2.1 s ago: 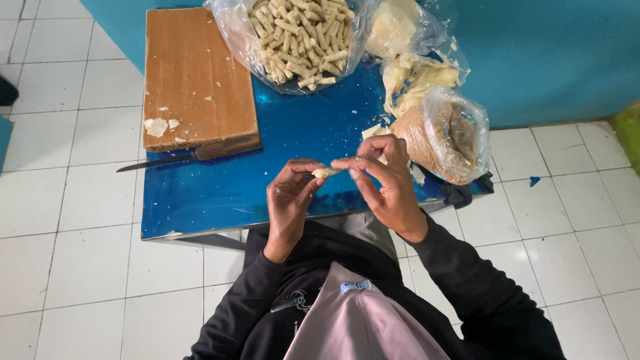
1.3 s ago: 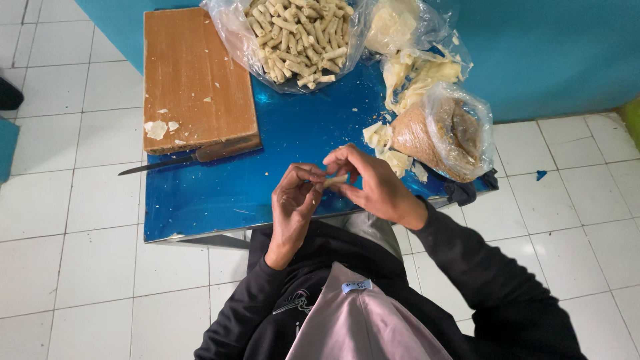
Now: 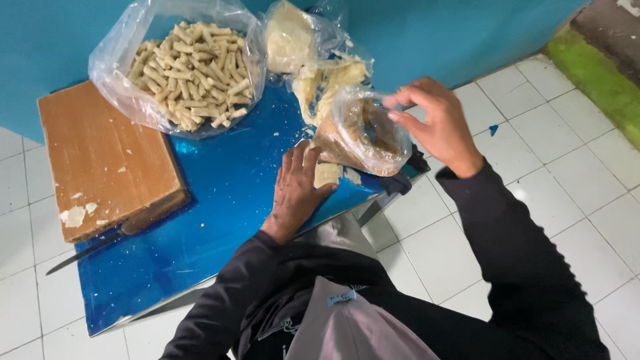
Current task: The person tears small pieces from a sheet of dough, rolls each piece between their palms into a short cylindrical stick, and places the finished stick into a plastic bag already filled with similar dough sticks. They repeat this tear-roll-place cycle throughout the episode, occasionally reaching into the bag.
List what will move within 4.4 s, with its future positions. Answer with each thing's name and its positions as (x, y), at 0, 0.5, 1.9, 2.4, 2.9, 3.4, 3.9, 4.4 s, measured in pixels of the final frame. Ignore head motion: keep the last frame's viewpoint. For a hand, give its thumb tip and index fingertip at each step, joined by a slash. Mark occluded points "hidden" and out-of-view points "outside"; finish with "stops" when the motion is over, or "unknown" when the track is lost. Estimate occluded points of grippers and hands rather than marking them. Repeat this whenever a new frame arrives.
clear plastic bag of dough sheets: (297, 40) (298, 34) (290, 34) stops
stack of triangular dough sheets: hidden hidden hidden hidden hidden (303, 42) (297, 55) (314, 17)
left hand: (334, 187)/(319, 150) (325, 179)/(316, 166) (259, 25)/(256, 25) (253, 25)/(251, 24) (259, 28)/(256, 21) (260, 32)/(259, 21) (273, 32)/(272, 27) (283, 47)/(284, 38)
right hand: (392, 109)/(389, 104) (329, 34)/(322, 32) (292, 63)/(289, 39) (294, 65)/(298, 47) (295, 72)/(287, 51) (306, 36)/(306, 21) (300, 51)/(293, 37) (329, 7)/outside

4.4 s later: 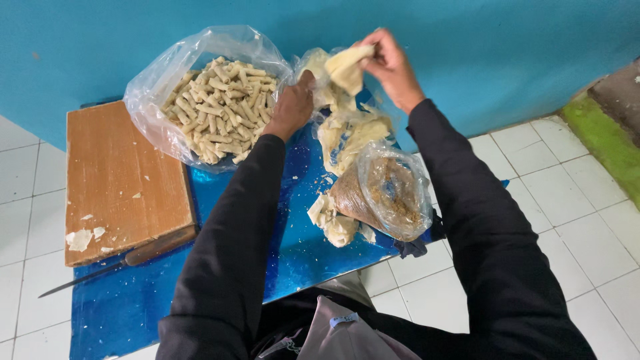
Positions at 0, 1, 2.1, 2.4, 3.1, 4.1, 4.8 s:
stack of triangular dough sheets: (346, 68) (375, 95) (257, 239) (256, 248) (252, 243) (256, 247) (257, 250)
torn dough sheet scrap: hidden hidden (260, 237) (277, 225) (315, 198) (334, 218) (334, 218)
left hand: (311, 89)/(313, 80) (306, 132)/(314, 117) (247, 253)/(248, 233) (250, 251)/(247, 239) (223, 256)/(237, 236) (235, 254)/(241, 238) (258, 257)/(246, 239)
right hand: (362, 60)/(366, 45) (367, 74)/(369, 78) (274, 243)/(277, 239) (294, 217)/(293, 220) (323, 188)/(328, 183) (270, 248)/(271, 248) (279, 243)/(276, 245)

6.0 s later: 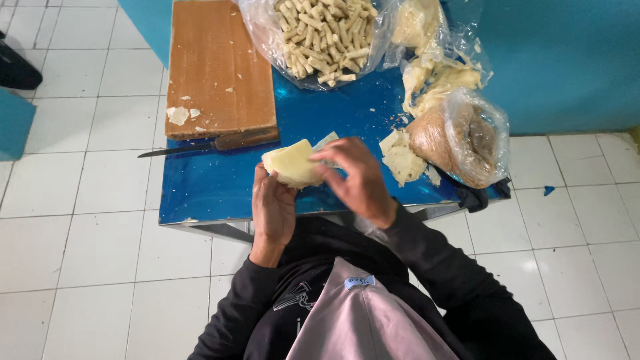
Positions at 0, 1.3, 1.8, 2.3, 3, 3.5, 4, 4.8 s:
stack of triangular dough sheets: (293, 164) (303, 174) (302, 173) (304, 173) (302, 193) (250, 178) (244, 179) (244, 179)
thin pale dough sheet: hidden (308, 176) (306, 176) (311, 174) (325, 178) (324, 156) (328, 158) (332, 157)
left hand: (272, 170)/(278, 158) (300, 171)/(299, 162) (297, 169)/(299, 162) (317, 181)/(303, 161) (307, 181)/(297, 177) (254, 169)/(229, 148) (317, 161)/(307, 145) (315, 161)/(306, 145)
right hand: (319, 169)/(318, 158) (316, 168)/(313, 176) (313, 185)/(315, 175) (321, 178)/(323, 176) (336, 163)/(323, 166) (340, 156)/(334, 155) (345, 171)/(337, 159) (426, 110)/(425, 109)

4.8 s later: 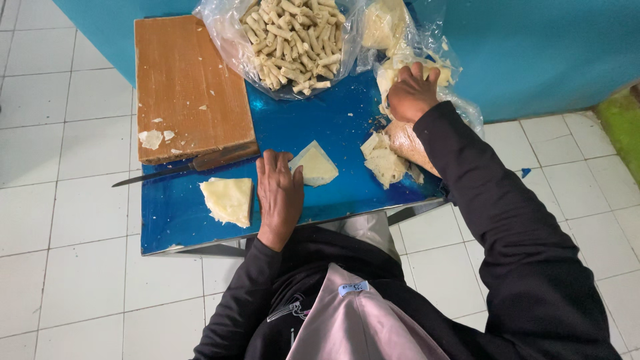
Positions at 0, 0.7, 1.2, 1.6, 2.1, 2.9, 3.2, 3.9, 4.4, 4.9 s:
left hand: (300, 170)/(289, 156) (300, 172)/(291, 158) (300, 172)/(290, 158) (300, 173)/(292, 158) (295, 168)/(286, 158) (292, 171)/(289, 169) (294, 169)/(292, 162) (307, 170)/(297, 155) (308, 180)/(304, 158) (302, 170)/(303, 159)
right hand: (404, 108)/(403, 107) (375, 110)/(349, 115) (344, 148)/(318, 133) (340, 157)/(309, 142) (452, 112)/(413, 106) (469, 136)/(446, 144) (432, 112)/(413, 120) (349, 168)/(315, 167) (362, 176)/(343, 171) (360, 182)/(341, 169)

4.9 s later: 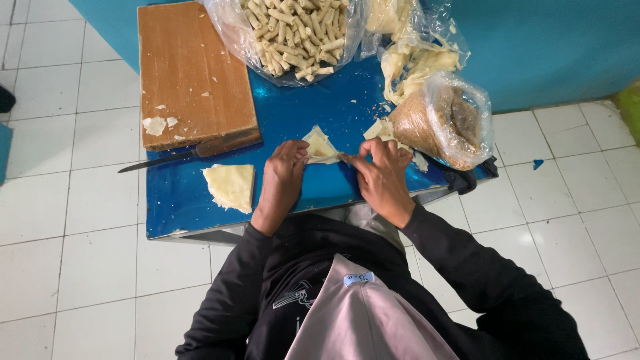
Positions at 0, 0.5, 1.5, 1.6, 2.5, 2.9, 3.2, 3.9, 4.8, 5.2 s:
thin pale dough sheet: (320, 148) (317, 149) (315, 148) (315, 148) (314, 145) (312, 149) (318, 148) (317, 146) (313, 136) (322, 133)
left hand: (305, 158)/(306, 146) (308, 163)/(311, 153) (310, 161)/(310, 152) (313, 166)/(311, 153) (304, 159)/(309, 151) (297, 169)/(297, 161) (312, 155)/(313, 149) (312, 151)/(311, 143) (299, 152)/(293, 148) (297, 151)/(293, 149)
right hand: (363, 171)/(344, 158) (333, 170)/(323, 148) (323, 160)/(322, 152) (321, 160)/(321, 153) (316, 152)/(321, 149) (316, 153)/(321, 149) (318, 148)/(319, 148) (320, 153)/(320, 141) (329, 141)/(315, 127) (334, 132)/(326, 128)

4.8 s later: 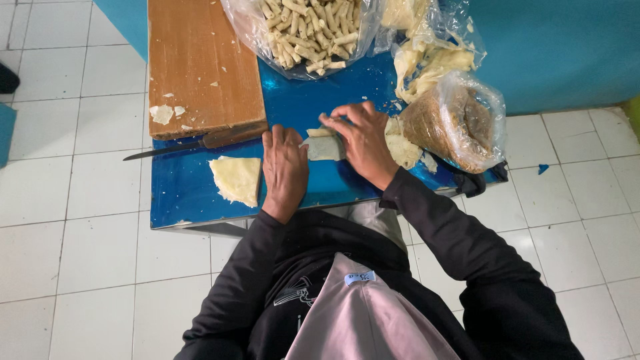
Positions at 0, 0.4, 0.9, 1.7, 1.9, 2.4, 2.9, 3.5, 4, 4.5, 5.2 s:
thin translucent dough sheet: (324, 149) (324, 149) (329, 145) (351, 130) (323, 160) (323, 162) (324, 158) (329, 157) (323, 158) stops
thin pale dough sheet: (321, 132) (331, 129) (334, 104) hidden hidden hidden hidden hidden hidden hidden hidden
left hand: (305, 147)/(300, 143) (304, 146)/(299, 144) (309, 143)/(305, 140) (331, 123)/(321, 112) (308, 155)/(297, 140) (304, 163)/(293, 144) (321, 181)/(310, 148) (315, 170)/(316, 148) (322, 180)/(322, 160) (320, 156)/(322, 155) (318, 164)/(318, 157)
right hand: (337, 137)/(323, 122) (342, 128)/(334, 124) (343, 105)/(337, 102) (473, 135)/(457, 138) (474, 139)/(467, 141) (391, 129)/(391, 129) (348, 180)/(327, 164) (369, 186)/(350, 176) (337, 175)/(332, 164) (330, 157)/(329, 154) (329, 171)/(330, 164)

